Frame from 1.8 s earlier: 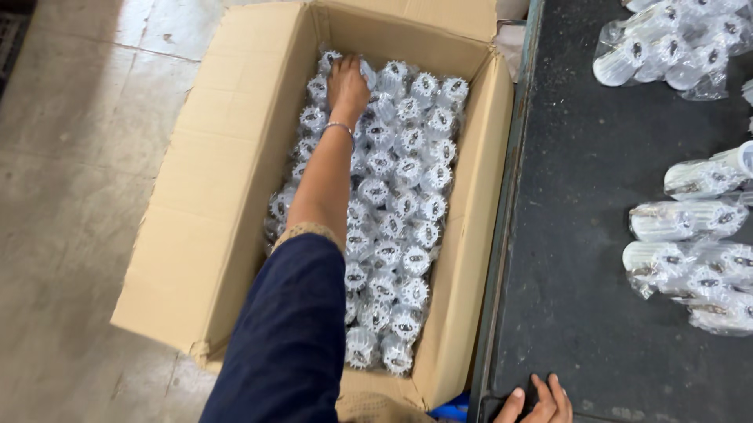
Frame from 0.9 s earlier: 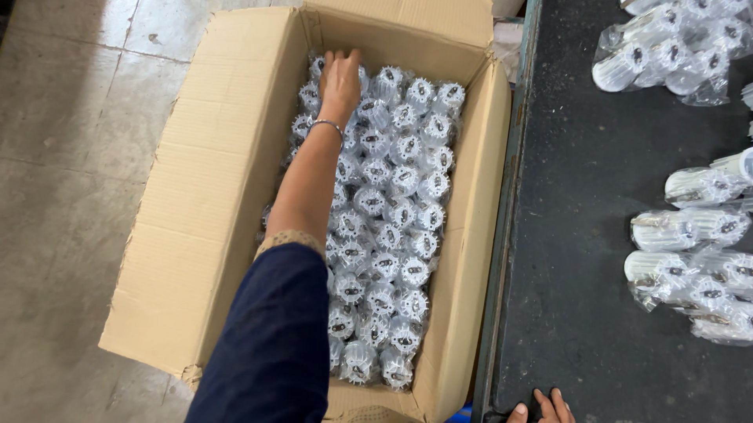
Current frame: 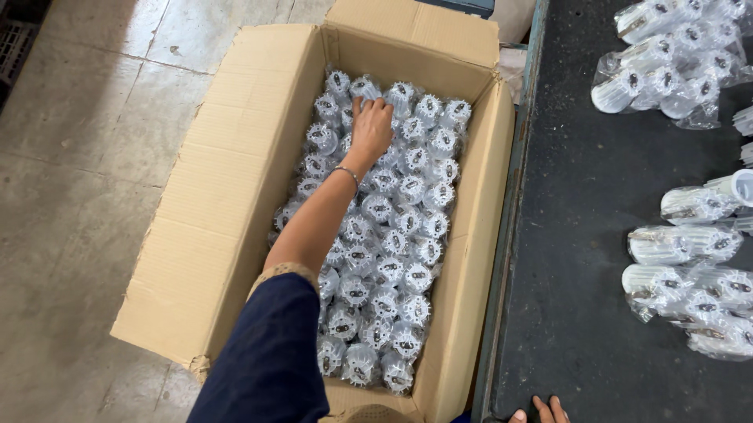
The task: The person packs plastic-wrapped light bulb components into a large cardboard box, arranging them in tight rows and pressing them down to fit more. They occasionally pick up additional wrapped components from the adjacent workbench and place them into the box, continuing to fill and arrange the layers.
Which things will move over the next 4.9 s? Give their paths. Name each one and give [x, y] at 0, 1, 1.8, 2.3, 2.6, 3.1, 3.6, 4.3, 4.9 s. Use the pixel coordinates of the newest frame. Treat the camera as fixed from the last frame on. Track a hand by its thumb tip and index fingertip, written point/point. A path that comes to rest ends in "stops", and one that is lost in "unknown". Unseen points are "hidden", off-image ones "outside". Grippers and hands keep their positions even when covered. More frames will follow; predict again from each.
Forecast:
large cardboard box: [362, 229] [362, 229] [362, 229] [362, 229] [362, 229] [362, 229] [362, 229] [370, 223] [371, 214]
plastic-wrapped white bulb component: [366, 89] [358, 76] [373, 84] [358, 94] [360, 92] [360, 94] [360, 94] [360, 94] [368, 98]
left hand: [390, 124]/[390, 109] [367, 83]/[350, 54] [365, 73]/[373, 63] [372, 108]/[353, 79] [374, 106]/[360, 75] [389, 132]/[378, 104] [304, 171]/[276, 125] [283, 216]/[272, 186] [276, 231]/[260, 196]

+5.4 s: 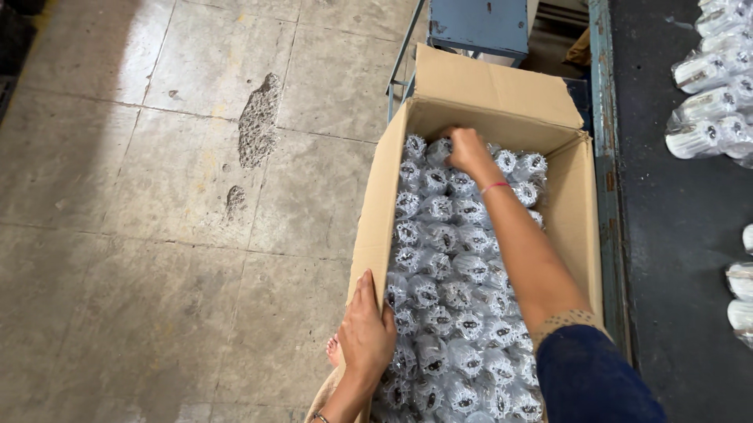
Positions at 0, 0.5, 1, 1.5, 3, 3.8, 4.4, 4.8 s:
large cardboard box: [473, 273] [475, 275] [471, 279] [471, 276] [450, 257] [453, 262] stops
plastic-wrapped white bulb component: hidden hidden hidden [397, 286] [386, 264] [379, 244] [378, 245] [376, 256]
left hand: [382, 306]/[362, 271] [385, 305]/[365, 271] [382, 301]/[363, 269] [380, 290]/[362, 261] [383, 285]/[377, 257] [387, 259]/[378, 243] [379, 269]/[377, 252] [373, 265]/[377, 260]
right hand: [448, 162]/[445, 136] [440, 159]/[441, 135] [433, 157]/[443, 130] [508, 186]/[509, 173] [555, 359]/[581, 332] [558, 374]/[581, 347] stops

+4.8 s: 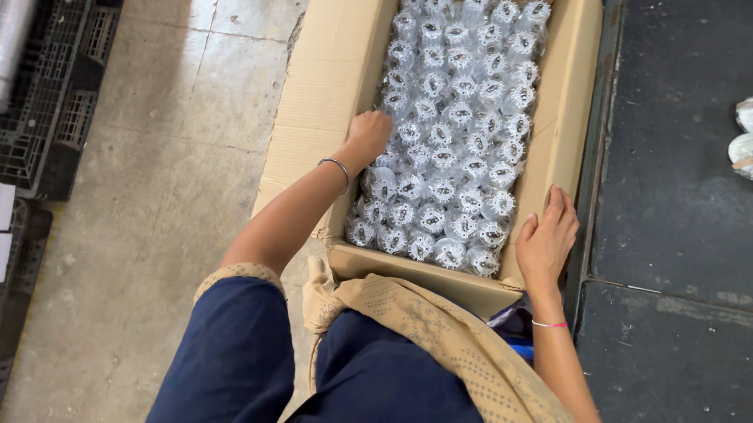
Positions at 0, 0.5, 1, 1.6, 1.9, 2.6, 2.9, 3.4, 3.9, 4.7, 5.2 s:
left hand: [378, 132]/[383, 129] [383, 131]/[390, 125] [386, 132]/[392, 121] [388, 160]/[383, 135] [389, 158]/[385, 138] [387, 185]/[372, 173] [388, 188]/[373, 177] [387, 192]/[373, 170] [384, 192]/[369, 176] [380, 222]/[380, 181] [374, 210]/[377, 173]

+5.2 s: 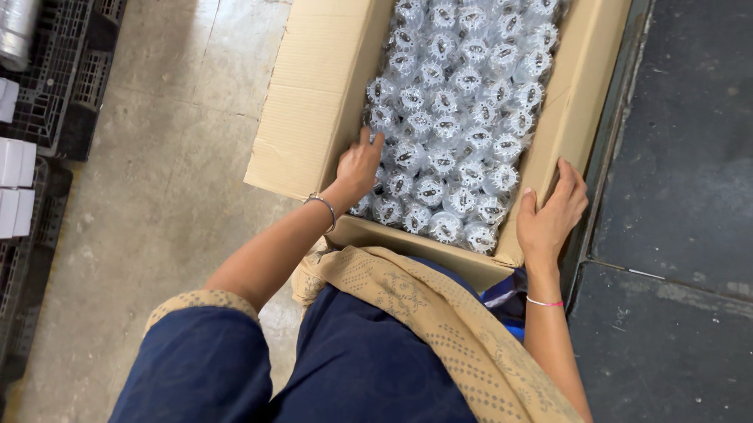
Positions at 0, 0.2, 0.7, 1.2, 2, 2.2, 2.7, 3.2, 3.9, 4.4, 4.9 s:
left hand: [372, 178]/[377, 140] [375, 179]/[375, 140] [415, 165]/[415, 150] [423, 163]/[419, 150] [429, 137]/[423, 108] [421, 140]/[425, 111] [417, 137]/[428, 119] [436, 123]/[442, 109] [449, 144]/[455, 131] [444, 88]/[430, 64] [446, 79]/[427, 68]

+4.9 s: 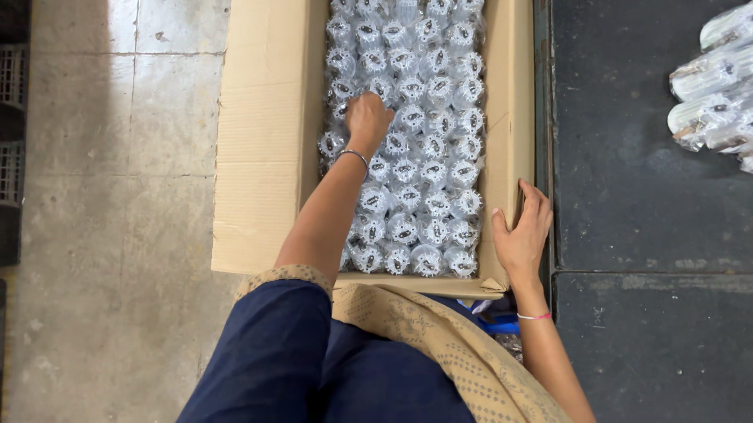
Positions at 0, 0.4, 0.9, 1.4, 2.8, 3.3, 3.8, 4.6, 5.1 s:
large cardboard box: [402, 135] [402, 136] [403, 151] [412, 159] [404, 136] stops
left hand: [391, 113]/[371, 105] [391, 111]/[367, 99] [304, 229]/[266, 203] [312, 238]/[290, 211] [319, 241]/[293, 214] [319, 242]/[293, 215] [318, 243]/[293, 216] [316, 246]/[290, 218] [313, 248]/[288, 221]
right hand: [498, 212]/[524, 181] [496, 209]/[523, 179] [496, 211]/[523, 179] [417, 243]/[415, 220] [382, 178]/[394, 154] [384, 180]/[397, 158] [383, 178]/[395, 160] [379, 134]/[397, 109] [379, 138]/[393, 112]

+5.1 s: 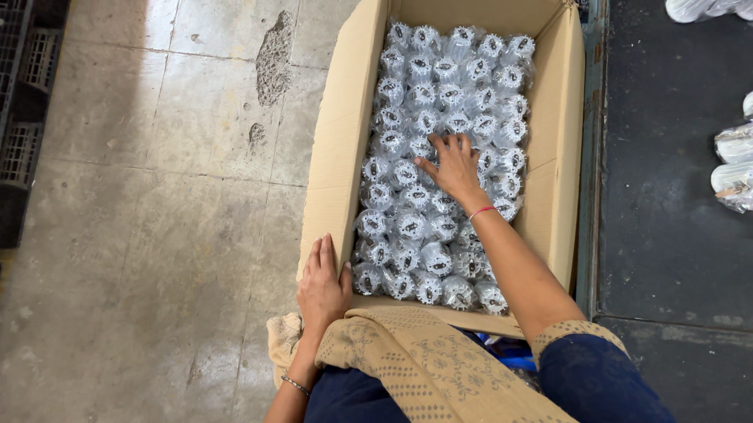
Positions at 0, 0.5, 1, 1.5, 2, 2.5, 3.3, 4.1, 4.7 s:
large cardboard box: [445, 165] [442, 165] [440, 165] [444, 164] [447, 165] [447, 164] [444, 176] [432, 177] [410, 175]
left hand: [346, 263]/[324, 234] [343, 267]/[321, 237] [341, 267]/[319, 236] [345, 268]/[323, 236] [346, 272]/[322, 240] [339, 275]/[316, 242] [335, 286]/[311, 253] [325, 280]/[300, 249] [317, 257]/[283, 227]
right hand: [415, 161]/[430, 139] [414, 162]/[430, 138] [412, 162]/[428, 138] [421, 120]/[438, 107] [429, 93]/[441, 79] [410, 101]/[434, 79] [414, 93]/[436, 87] [389, 214]/[392, 201] [612, 203]/[639, 184]

